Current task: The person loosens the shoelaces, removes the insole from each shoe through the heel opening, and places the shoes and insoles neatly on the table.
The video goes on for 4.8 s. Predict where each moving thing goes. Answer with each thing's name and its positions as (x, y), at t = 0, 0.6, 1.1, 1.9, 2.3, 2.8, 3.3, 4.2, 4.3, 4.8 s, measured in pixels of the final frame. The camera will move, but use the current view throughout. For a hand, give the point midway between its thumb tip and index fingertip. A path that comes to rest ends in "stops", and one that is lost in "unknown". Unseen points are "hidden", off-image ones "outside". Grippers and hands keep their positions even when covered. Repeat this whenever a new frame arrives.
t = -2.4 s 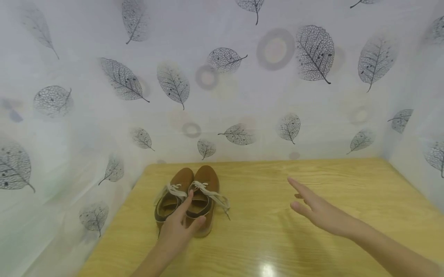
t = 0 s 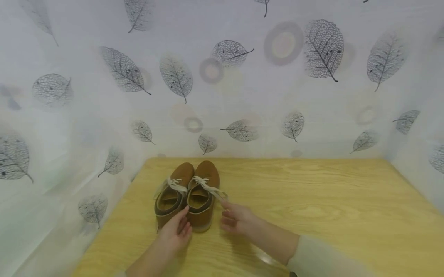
brown leather shoe: (203, 196) (205, 194) (207, 193) (210, 192) (213, 193) (221, 193) (225, 194) (230, 199) (231, 200) (236, 205)
white shoelace: (210, 189) (209, 185) (210, 182) (211, 180) (210, 180) (209, 182) (212, 183) (228, 187) (230, 189) (237, 194)
left hand: (187, 209) (196, 204) (201, 203) (205, 197) (213, 198) (224, 197) (227, 197) (228, 191) (231, 192) (238, 197)
right hand: (223, 205) (216, 204) (213, 202) (217, 202) (226, 200) (243, 199) (245, 197) (253, 202) (256, 202) (267, 206)

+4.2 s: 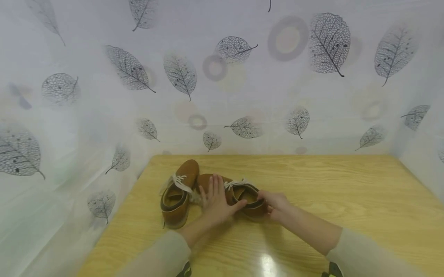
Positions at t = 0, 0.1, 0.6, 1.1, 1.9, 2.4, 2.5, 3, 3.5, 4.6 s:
brown leather shoe: (234, 195) (235, 196) (241, 202) (245, 204) (255, 209) (261, 213) (263, 213) stops
white shoelace: (232, 184) (235, 186) (241, 191) (241, 195) (251, 202) (258, 205) (260, 206) (263, 206) (255, 207) (245, 207)
left hand: (232, 188) (235, 189) (242, 193) (238, 197) (249, 204) (255, 208) (256, 209) (255, 213) (246, 213) (218, 216)
right hand: (257, 199) (260, 199) (272, 202) (277, 203) (291, 202) (300, 206) (302, 206) (306, 207) stops

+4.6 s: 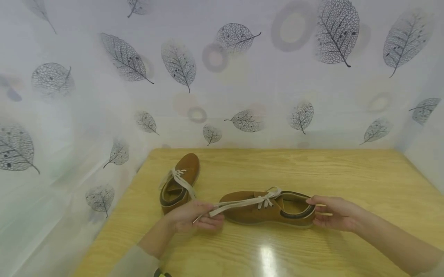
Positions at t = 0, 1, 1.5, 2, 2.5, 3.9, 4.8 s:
white shoelace: (246, 202) (249, 200) (245, 198) (239, 196) (238, 206) (224, 206) (235, 210)
left hand: (219, 212) (195, 198) (177, 194) (154, 188) (128, 193) (98, 223) (128, 202)

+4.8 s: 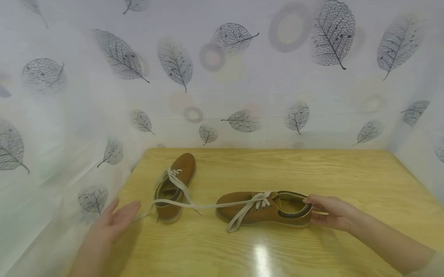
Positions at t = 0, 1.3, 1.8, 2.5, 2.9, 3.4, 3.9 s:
white shoelace: (222, 205) (222, 205) (222, 205) (222, 205) (244, 204) (251, 203) (254, 200)
left hand: (124, 199) (214, 187) (238, 180) (261, 183) (269, 195) (272, 192) (266, 173)

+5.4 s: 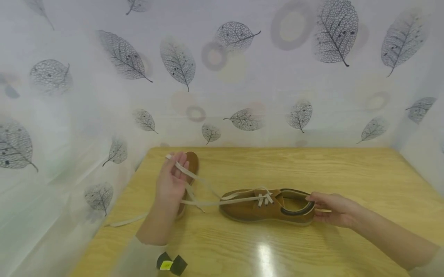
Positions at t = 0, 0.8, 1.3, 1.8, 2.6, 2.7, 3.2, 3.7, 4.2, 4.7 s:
white shoelace: (215, 195) (205, 191) (207, 193) (213, 201) (213, 201) (213, 201) (213, 201) (213, 201) (213, 201) (254, 192)
left hand: (172, 153) (119, 175) unknown

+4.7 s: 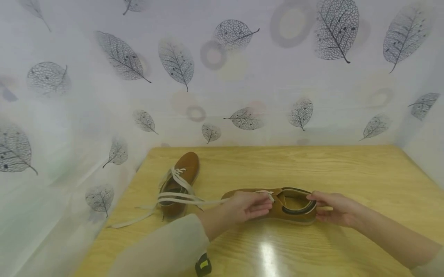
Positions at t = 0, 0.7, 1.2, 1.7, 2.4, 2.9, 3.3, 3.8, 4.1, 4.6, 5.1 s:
white shoelace: (253, 193) (224, 197) (225, 198) (225, 199) (228, 198) (228, 196) (225, 192) (227, 187) (223, 183) (221, 177) (212, 178)
left hand: (269, 196) (272, 203) (273, 198) (270, 200) (269, 197) (270, 195) (257, 183) (244, 178) (231, 174) (212, 169) (193, 167)

